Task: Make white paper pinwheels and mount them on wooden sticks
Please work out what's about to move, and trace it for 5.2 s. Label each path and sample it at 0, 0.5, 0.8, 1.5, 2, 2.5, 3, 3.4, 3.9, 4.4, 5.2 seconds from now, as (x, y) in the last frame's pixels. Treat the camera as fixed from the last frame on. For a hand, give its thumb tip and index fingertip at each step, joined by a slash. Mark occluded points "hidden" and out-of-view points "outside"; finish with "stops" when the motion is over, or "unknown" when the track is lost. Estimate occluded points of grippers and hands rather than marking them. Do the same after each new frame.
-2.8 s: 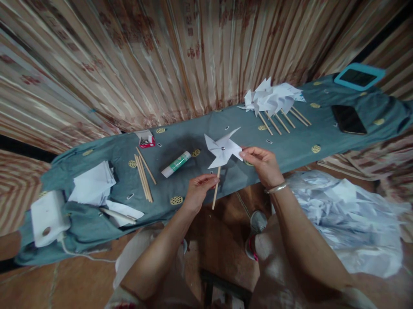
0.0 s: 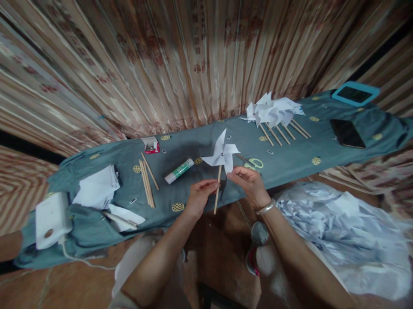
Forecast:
white paper pinwheel on a wooden stick: (222, 158) (222, 157) (227, 160) (229, 162) (227, 161) (227, 161) (230, 162) (228, 162) (228, 160) (227, 158) (210, 143)
left hand: (222, 184)/(219, 182) (222, 183)/(219, 182) (225, 186)/(222, 185) (226, 188)/(224, 185) (225, 187)/(223, 185) (226, 187)/(224, 185) (227, 188)/(225, 186) (227, 187)/(225, 186) (227, 187)/(224, 186) (226, 184)/(224, 183) (219, 170)/(217, 169)
right hand: (227, 175)/(230, 178) (231, 171)/(230, 178) (237, 167)/(233, 171) (236, 167)/(234, 171) (235, 167)/(233, 172) (234, 168)/(234, 172) (237, 166)/(235, 169) (230, 169)/(230, 174) (246, 163)/(248, 163) (234, 170)/(237, 174) (214, 189)/(218, 191)

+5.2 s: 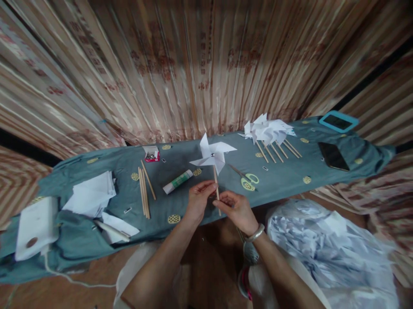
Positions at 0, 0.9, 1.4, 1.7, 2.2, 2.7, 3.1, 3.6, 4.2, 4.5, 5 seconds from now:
white paper pinwheel on a wooden stick: (214, 159) (239, 137) (251, 134) (248, 136) stops
square sheet of white paper: hidden hidden hidden hidden (80, 197) (80, 197) (80, 197) (88, 193) (89, 194) (89, 195) (70, 189)
left hand: (219, 184)/(217, 183) (220, 189)/(220, 186) (225, 196)/(224, 193) (226, 197)/(225, 196) (206, 253)/(213, 269) unknown
right hand: (213, 202)/(216, 204) (245, 168)/(247, 170) (257, 155)/(260, 156) (255, 156)/(262, 155) (205, 181)/(207, 174) stops

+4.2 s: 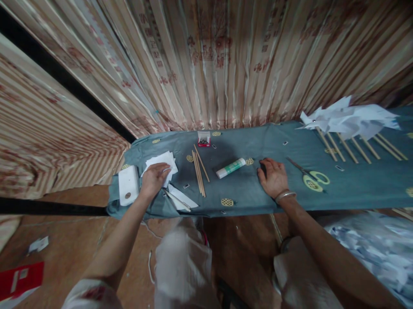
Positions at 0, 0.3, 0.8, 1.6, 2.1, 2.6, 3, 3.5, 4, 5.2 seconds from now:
square sheet of white paper: (162, 166) (162, 166) (171, 157) (283, 183) (282, 176) (280, 177) (273, 174) (271, 173) (269, 174) (272, 174)
left hand: (170, 169)/(170, 167) (168, 169)/(170, 169) (159, 160)/(155, 158) (261, 171)/(254, 170) (260, 171)/(255, 167) (270, 195)/(272, 187) (260, 183)/(262, 179) (272, 202)/(276, 187) (271, 207)/(274, 191) (271, 206)/(274, 191)
right hand: (259, 169)/(259, 162) (259, 169)/(259, 162) (259, 168)/(258, 162) (302, 194)/(306, 170) (281, 193)/(271, 189) (283, 190)/(276, 190) (278, 179)/(276, 180) (277, 175)/(276, 179) (275, 175)/(275, 178) (276, 179)/(278, 176)

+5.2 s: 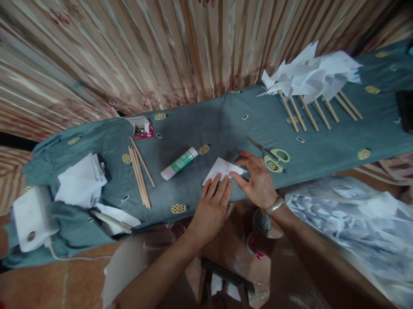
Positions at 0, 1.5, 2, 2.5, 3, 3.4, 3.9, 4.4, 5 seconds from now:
left hand: (228, 203)/(231, 185) (212, 188)/(216, 185) (209, 186)/(209, 182) (208, 184)/(207, 175) (209, 183)/(207, 175) (209, 183)/(208, 175) (211, 186)/(219, 181) (208, 196)/(217, 186) (190, 199)/(201, 194)
right hand: (231, 172)/(234, 166) (232, 180)/(230, 180) (228, 172)/(232, 178) (227, 171)/(233, 177) (228, 170)/(234, 176) (229, 169)/(233, 176) (229, 171)/(231, 167) (235, 172)/(242, 155) (249, 170)/(244, 165)

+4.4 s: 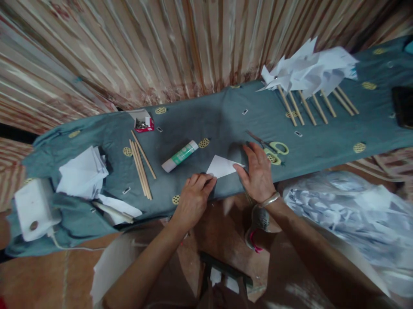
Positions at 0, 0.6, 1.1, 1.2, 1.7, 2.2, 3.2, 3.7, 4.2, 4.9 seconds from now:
square sheet of white paper: (221, 167) (220, 169) (223, 169) (227, 170) (227, 165) (224, 164) (226, 177) (217, 178) stops
left hand: (208, 188)/(217, 178) (190, 190)/(202, 186) (209, 182)/(211, 164) (209, 181)/(213, 164) (212, 175)/(218, 157) (218, 176)/(225, 170) (220, 191)/(222, 186) (213, 192)/(214, 191) (205, 187)/(206, 176) (205, 188)/(206, 176)
right hand: (235, 164)/(242, 147) (248, 161)/(243, 157) (230, 177)/(234, 159) (231, 177)/(233, 162) (229, 180)/(229, 174) (235, 185)/(224, 171) (242, 187)/(227, 178) (229, 181)/(231, 183) (224, 176)/(227, 177) (220, 173)/(226, 176)

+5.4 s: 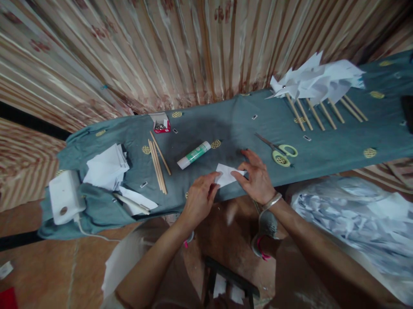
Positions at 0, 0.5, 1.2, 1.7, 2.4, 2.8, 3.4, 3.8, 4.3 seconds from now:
square sheet of white paper: (225, 175) (225, 175) (226, 173) (227, 174) (225, 176) (225, 175) (225, 173) (231, 171) (229, 155)
left hand: (218, 185)/(221, 176) (218, 185)/(222, 179) (225, 187)/(227, 177) (227, 197)/(233, 180) (208, 206)/(216, 191) (206, 204)/(213, 191) (216, 176)/(215, 166) (230, 172)/(225, 174) (223, 158)/(220, 157)
right hand: (232, 171)/(237, 175) (232, 171)/(237, 174) (233, 170)/(236, 174) (233, 170)/(236, 167) (246, 171)/(245, 162) (245, 174)/(241, 168) (244, 175)/(241, 175) (265, 155)/(262, 145) (281, 157)/(278, 151)

